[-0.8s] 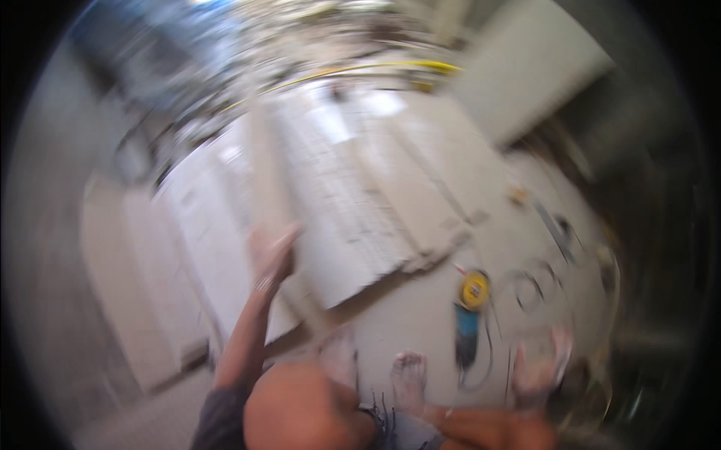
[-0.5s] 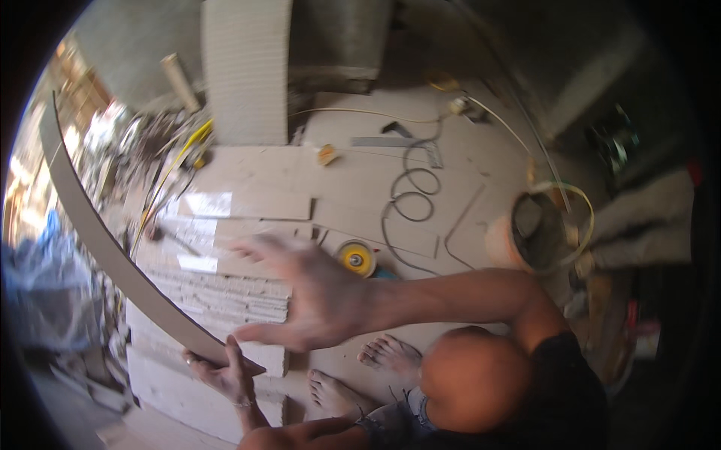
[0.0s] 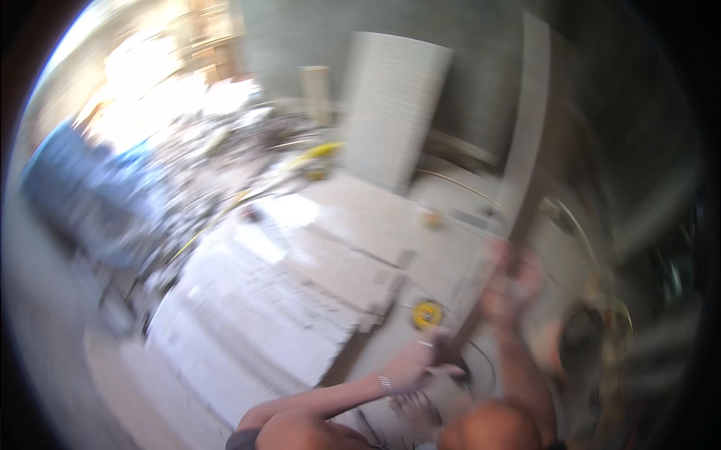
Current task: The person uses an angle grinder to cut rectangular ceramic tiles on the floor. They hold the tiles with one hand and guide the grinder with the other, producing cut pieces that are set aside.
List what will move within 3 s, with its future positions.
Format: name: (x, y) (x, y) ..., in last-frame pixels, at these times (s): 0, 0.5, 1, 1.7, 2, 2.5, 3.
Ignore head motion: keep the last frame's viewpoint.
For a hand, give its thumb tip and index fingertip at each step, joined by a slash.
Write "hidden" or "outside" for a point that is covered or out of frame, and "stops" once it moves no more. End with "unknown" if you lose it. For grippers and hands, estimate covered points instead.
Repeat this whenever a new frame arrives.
long narrow beige tile strip: (516, 208) (509, 242) hidden hidden hidden hidden hidden
left hand: (450, 369)/(444, 339) (322, 318)/(316, 309) (278, 288)/(275, 284) (299, 301)/(296, 296) (295, 312)/(294, 306) (302, 315)/(300, 309) (310, 318)/(308, 313)
right hand: (494, 251)/(498, 242) (489, 282)/(511, 265) (477, 275)/(497, 259) (476, 277)/(495, 260) (477, 276)/(494, 259) (478, 277)/(495, 260) (483, 278)/(500, 262)

